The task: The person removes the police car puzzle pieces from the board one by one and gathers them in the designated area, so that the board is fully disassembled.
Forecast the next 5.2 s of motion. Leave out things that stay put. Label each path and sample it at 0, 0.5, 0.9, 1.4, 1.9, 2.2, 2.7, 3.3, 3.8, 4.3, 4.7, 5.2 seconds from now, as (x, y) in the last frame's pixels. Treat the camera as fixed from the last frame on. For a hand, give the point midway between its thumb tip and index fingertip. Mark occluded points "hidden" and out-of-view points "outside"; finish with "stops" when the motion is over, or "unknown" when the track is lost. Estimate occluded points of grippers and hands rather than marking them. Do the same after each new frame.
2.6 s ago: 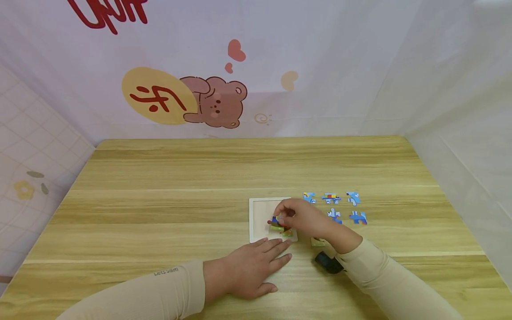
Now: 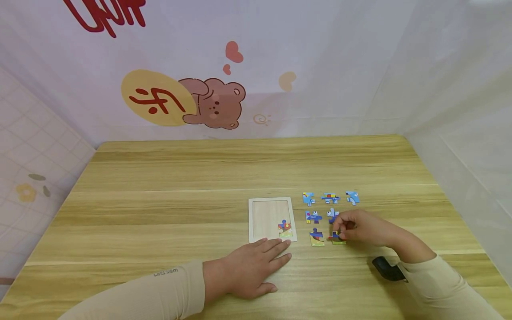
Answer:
right hand: (340, 238) (339, 240) (338, 240) (337, 240) (337, 240) (337, 240) (329, 231) (309, 226) (296, 228) (288, 227) (286, 228) (284, 230)

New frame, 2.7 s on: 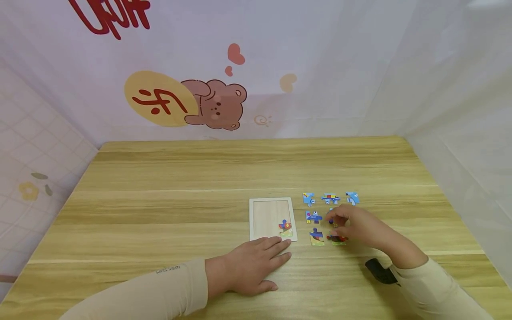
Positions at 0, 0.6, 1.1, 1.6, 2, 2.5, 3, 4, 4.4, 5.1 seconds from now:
blue, red and green puzzle corner piece: (286, 228) (286, 228) (286, 228) (286, 227) (285, 228) (285, 228) (285, 227) (285, 226) (296, 219) (330, 217)
left hand: (285, 273) (281, 254) (269, 231) (261, 223) (258, 223) unknown
right hand: (329, 231) (309, 225) (296, 227) (289, 227) (287, 227) (285, 229) (285, 230) (289, 226) (300, 218) (331, 213)

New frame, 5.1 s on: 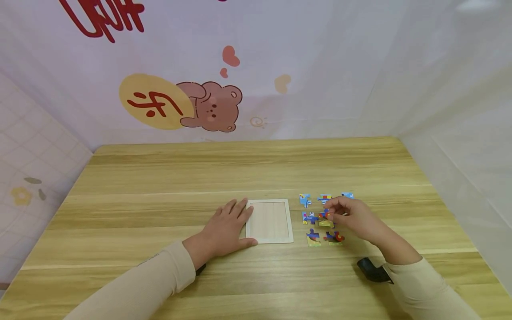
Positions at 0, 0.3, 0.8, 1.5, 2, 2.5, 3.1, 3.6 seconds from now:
blue, red and green puzzle corner piece: (326, 218) (336, 218) (347, 224) (357, 235) stops
right hand: (327, 214) (338, 215) (349, 221) (359, 233) stops

